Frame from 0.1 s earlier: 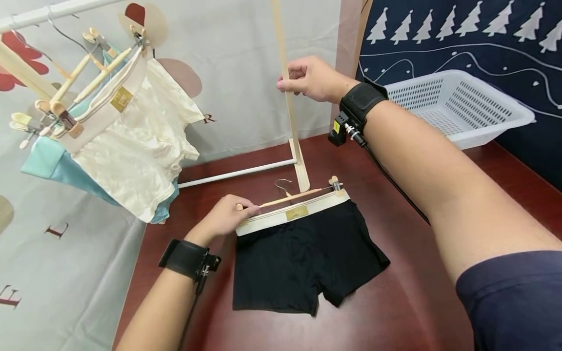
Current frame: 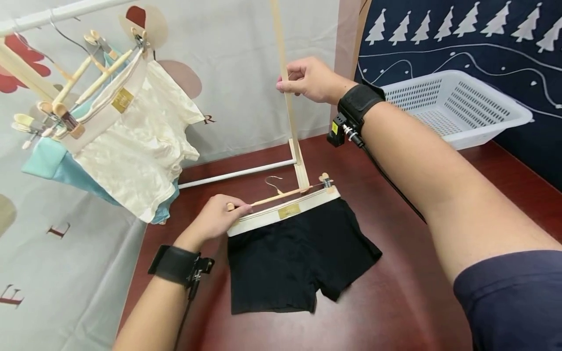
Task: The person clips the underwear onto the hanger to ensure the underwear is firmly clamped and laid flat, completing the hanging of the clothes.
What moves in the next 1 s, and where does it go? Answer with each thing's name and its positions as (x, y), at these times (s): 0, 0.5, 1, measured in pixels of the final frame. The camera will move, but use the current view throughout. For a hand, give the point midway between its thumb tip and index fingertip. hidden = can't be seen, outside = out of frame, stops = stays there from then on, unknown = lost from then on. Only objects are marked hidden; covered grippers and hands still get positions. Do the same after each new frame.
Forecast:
black boxer briefs on wooden clip hanger: (297, 246) (188, 172) hidden
left hand: (250, 212) (142, 167) unknown

